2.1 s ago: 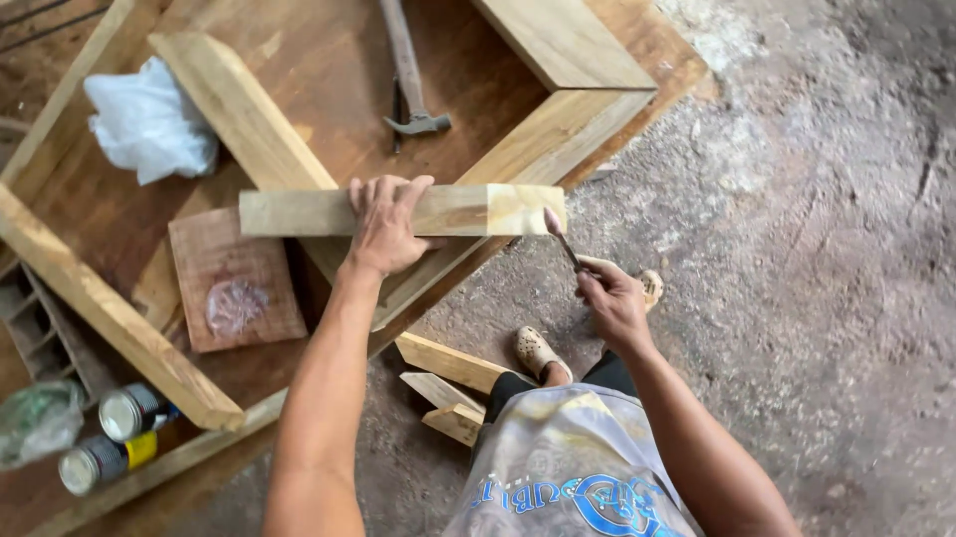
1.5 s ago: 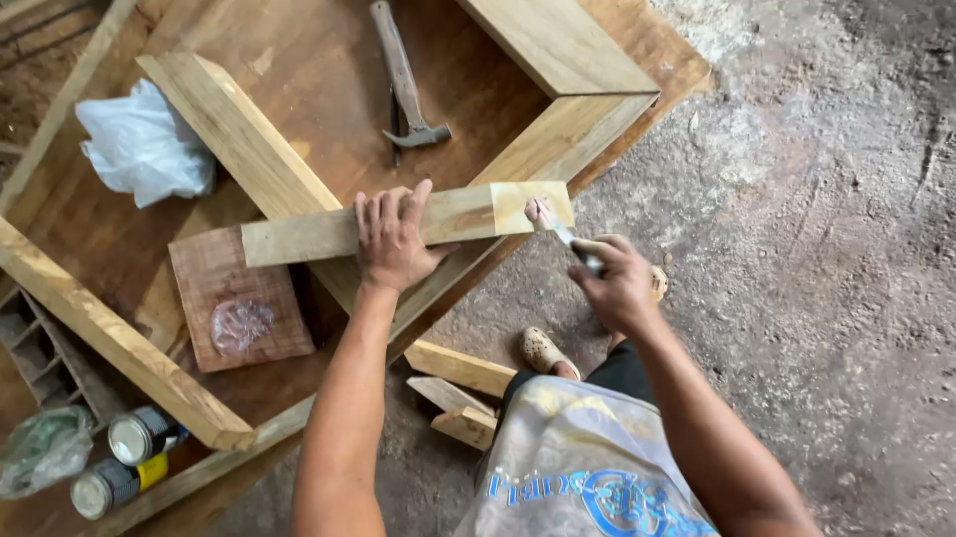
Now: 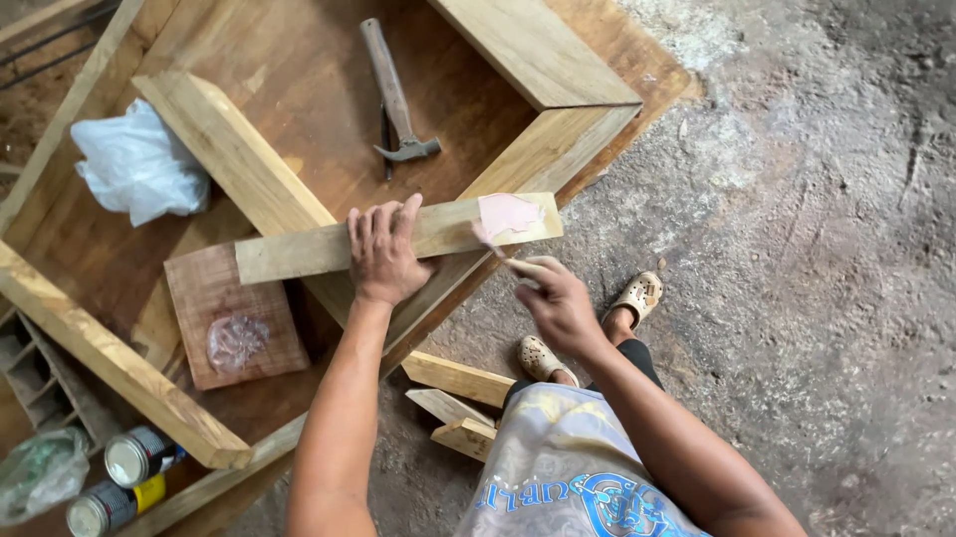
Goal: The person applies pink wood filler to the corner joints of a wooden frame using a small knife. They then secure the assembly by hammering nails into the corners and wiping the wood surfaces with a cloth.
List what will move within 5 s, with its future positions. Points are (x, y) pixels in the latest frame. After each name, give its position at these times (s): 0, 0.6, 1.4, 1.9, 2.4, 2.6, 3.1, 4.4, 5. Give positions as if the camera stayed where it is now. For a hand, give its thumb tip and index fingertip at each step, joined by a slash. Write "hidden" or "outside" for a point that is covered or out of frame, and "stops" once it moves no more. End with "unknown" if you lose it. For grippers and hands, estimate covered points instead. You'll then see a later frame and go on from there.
small putty knife with dark handle: (503, 257) (504, 277) (582, 234) (549, 233) (506, 247) (558, 238) (502, 267) (508, 246) (618, 223)
short wooden beam with mitered ends: (399, 239) (398, 241) (402, 240) (398, 241) (393, 243) (386, 241) (388, 242) (386, 241) (484, 152)
left hand: (448, 252)/(414, 195) (455, 255)/(414, 198) (460, 256)/(414, 196) (459, 257)/(414, 199) (442, 253)/(412, 202) (457, 258)/(409, 198) (438, 255)/(411, 199) (438, 251)/(414, 197) (529, 197)/(541, 128)
right hand: (525, 286)/(519, 261) (512, 307)/(507, 279) (587, 252)/(584, 228) (554, 249)/(552, 233) (518, 263)/(513, 246) (561, 258)/(558, 243) (510, 291)/(507, 269) (514, 266)/(512, 249) (627, 218)/(613, 206)

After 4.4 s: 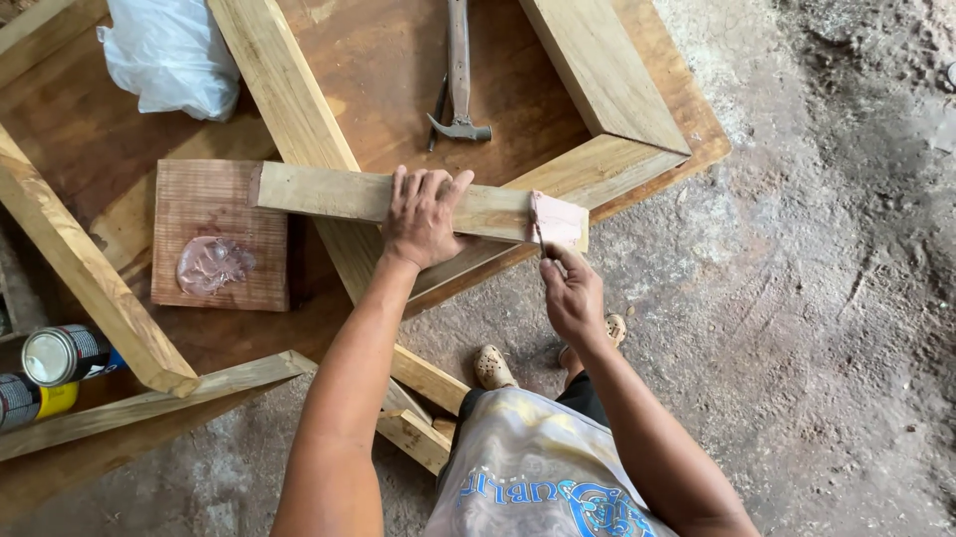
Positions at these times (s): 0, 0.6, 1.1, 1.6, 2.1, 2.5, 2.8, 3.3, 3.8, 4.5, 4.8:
small putty knife with dark handle: (542, 243) (648, 251) hidden hidden (728, 223) (673, 277) (643, 235) (664, 247) (642, 257) (653, 257) (641, 262)
short wooden beam with mitered ends: (423, 204) (539, 151) hidden hidden (411, 217) (448, 196) (477, 201) (484, 197) (493, 221) (491, 228) (486, 231)
left hand: (468, 230)/(465, 171) (565, 206)/(602, 145) (698, 288)/(707, 282) (801, 193)/(853, 163) (450, 237)/(474, 166) (507, 248)/(506, 159) (518, 235)/(526, 145) (519, 232)/(527, 145) (529, 265)/(532, 196) (522, 270)/(534, 201) (522, 277)/(528, 201)
right hand: (545, 263)/(544, 247) (659, 249)/(648, 235) (857, 264)/(851, 254) (833, 219)/(828, 211) (738, 245)/(731, 233) (685, 293)/(673, 285) (646, 260)/(641, 241) (668, 273)/(665, 250) (658, 281)/(650, 260) (659, 269)/(656, 248) (667, 284)/(648, 265)

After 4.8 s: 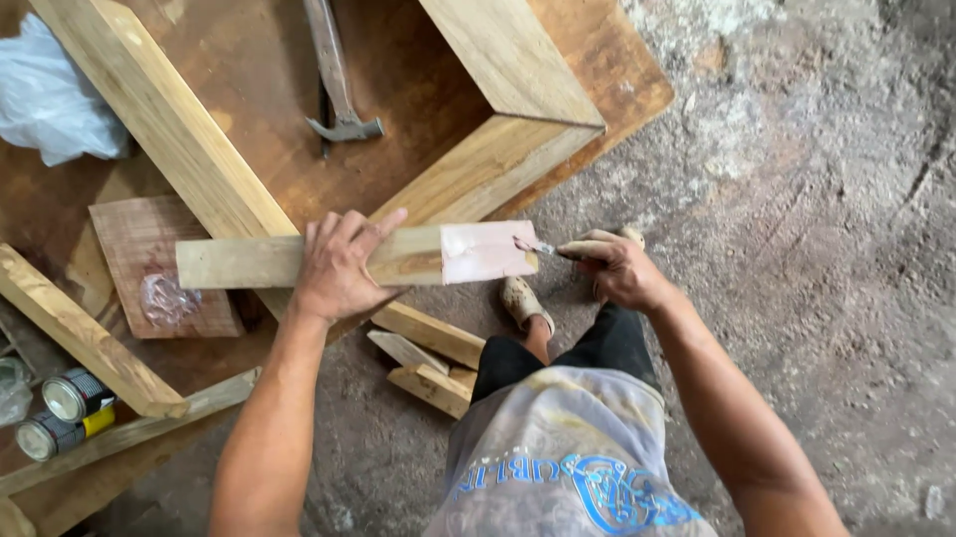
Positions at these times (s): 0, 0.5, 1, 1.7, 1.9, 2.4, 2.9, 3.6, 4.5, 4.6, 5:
small putty knife with dark handle: (557, 251) (549, 277) (519, 292) (526, 260) (491, 280) (537, 263) (538, 277) (563, 277) (548, 277) (549, 276) (645, 236)
short wooden beam with mitered ends: (357, 258) (360, 250) (360, 254) (360, 253) (359, 252) (358, 253) (358, 250) (356, 238) (369, 230) (370, 230) (394, 203)
left hand: (411, 296)/(401, 214) (406, 290)/(401, 206) (416, 294)/(402, 212) (423, 289)/(402, 213) (424, 295)/(401, 215) (424, 291)/(402, 215) (422, 292)/(397, 212) (401, 285)/(401, 199) (403, 287)/(393, 203) (404, 288)/(393, 204) (417, 253)/(396, 193)
right hand: (588, 273)/(564, 253) (564, 301)/(557, 277) (528, 329)/(524, 303) (530, 292)/(528, 267) (511, 308)/(507, 280) (539, 290)/(538, 267) (538, 305)/(533, 278) (571, 301)/(568, 281) (554, 312)/(548, 296) (560, 303)/(556, 286) (644, 259)/(643, 235)

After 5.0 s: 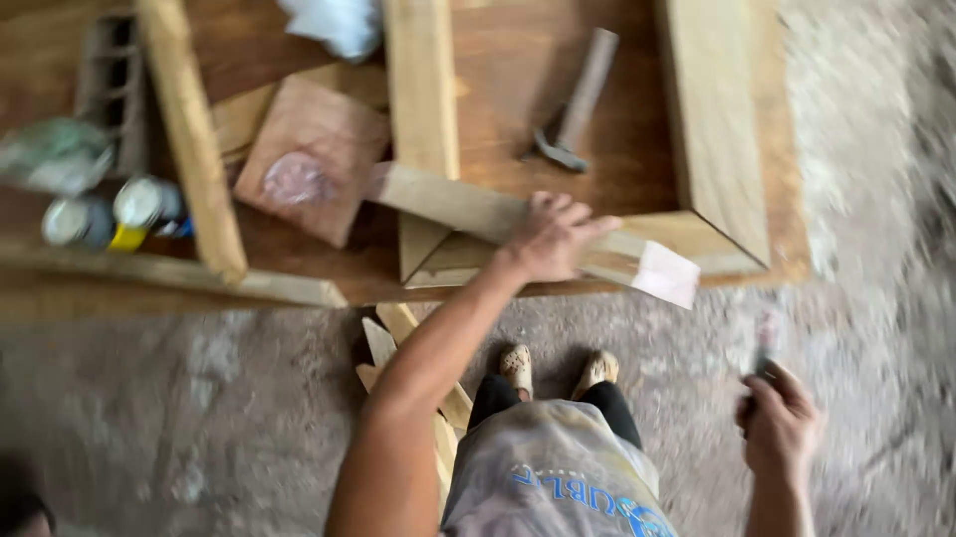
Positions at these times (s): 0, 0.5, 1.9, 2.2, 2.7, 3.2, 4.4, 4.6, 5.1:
small putty knife with dark handle: (763, 362) (434, 195) (269, 168) (431, 106) outside outside outside outside outside
short wooden beam with mitered ends: (530, 230) (507, 226) stops
left hand: (586, 274)/(617, 223) (409, 218)/(395, 195) (356, 230)/(346, 216) (344, 237)/(330, 223) (576, 197)/(538, 175) (610, 174)/(557, 160) outside outside outside
right hand: (755, 379)/(760, 362) (460, 216)/(456, 202) (285, 175)/(275, 168) (450, 129)/(440, 114) outside outside outside outside outside

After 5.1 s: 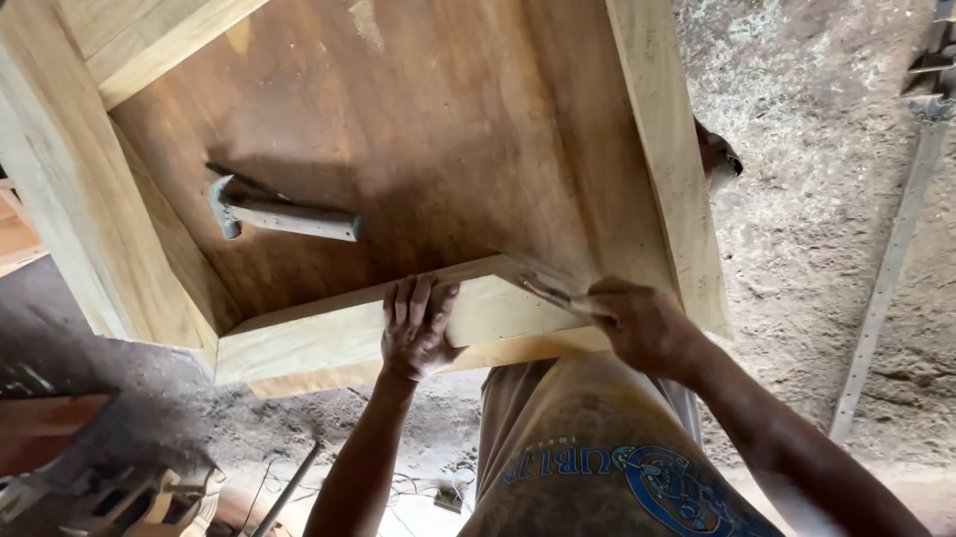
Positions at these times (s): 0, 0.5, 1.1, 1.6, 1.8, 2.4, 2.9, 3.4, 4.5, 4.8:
small putty knife with dark handle: (565, 300) (577, 290) (575, 284) (539, 283) (544, 288) (559, 291) (594, 297) (574, 304) (618, 324) (615, 326)
right hand: (592, 311)/(579, 307) (610, 299)/(598, 289) (592, 286)/(581, 286) (554, 288)/(547, 281) (568, 295)/(553, 291) (571, 300)/(561, 289) (619, 314)/(611, 301) (590, 320)/(572, 314) (638, 344)/(628, 336) (639, 347)/(623, 338)

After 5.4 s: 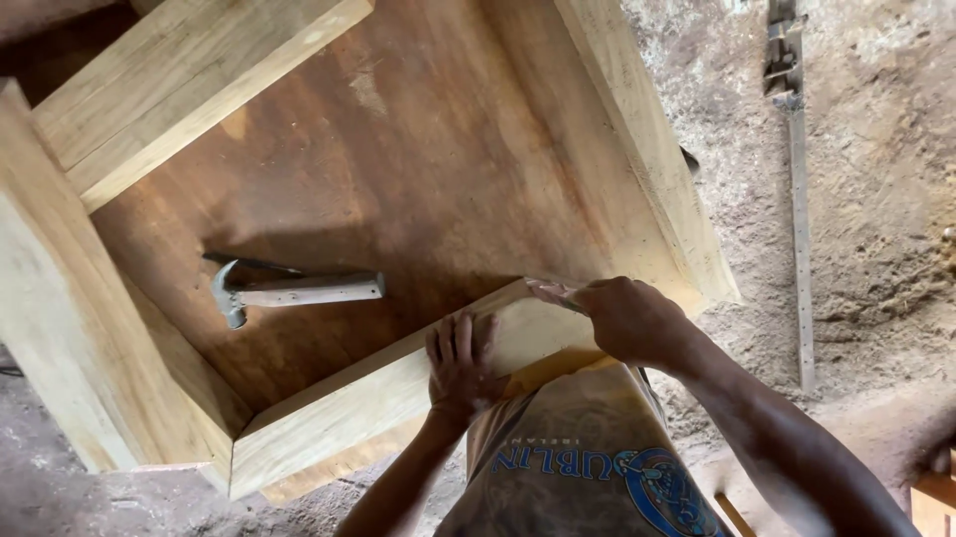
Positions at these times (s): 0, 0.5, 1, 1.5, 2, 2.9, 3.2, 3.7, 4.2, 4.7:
small putty knife with dark handle: (568, 300) (574, 287) (497, 318) outside outside outside outside outside outside (373, 72)
left hand: (524, 371)/(491, 316) (505, 371)/(493, 314) (481, 407)/(467, 374) outside outside outside outside outside outside (190, 155)/(242, 109)
right hand: (606, 311)/(586, 309) (599, 289)/(586, 281) (516, 333)/(505, 315) outside outside outside outside outside outside (360, 98)/(379, 88)

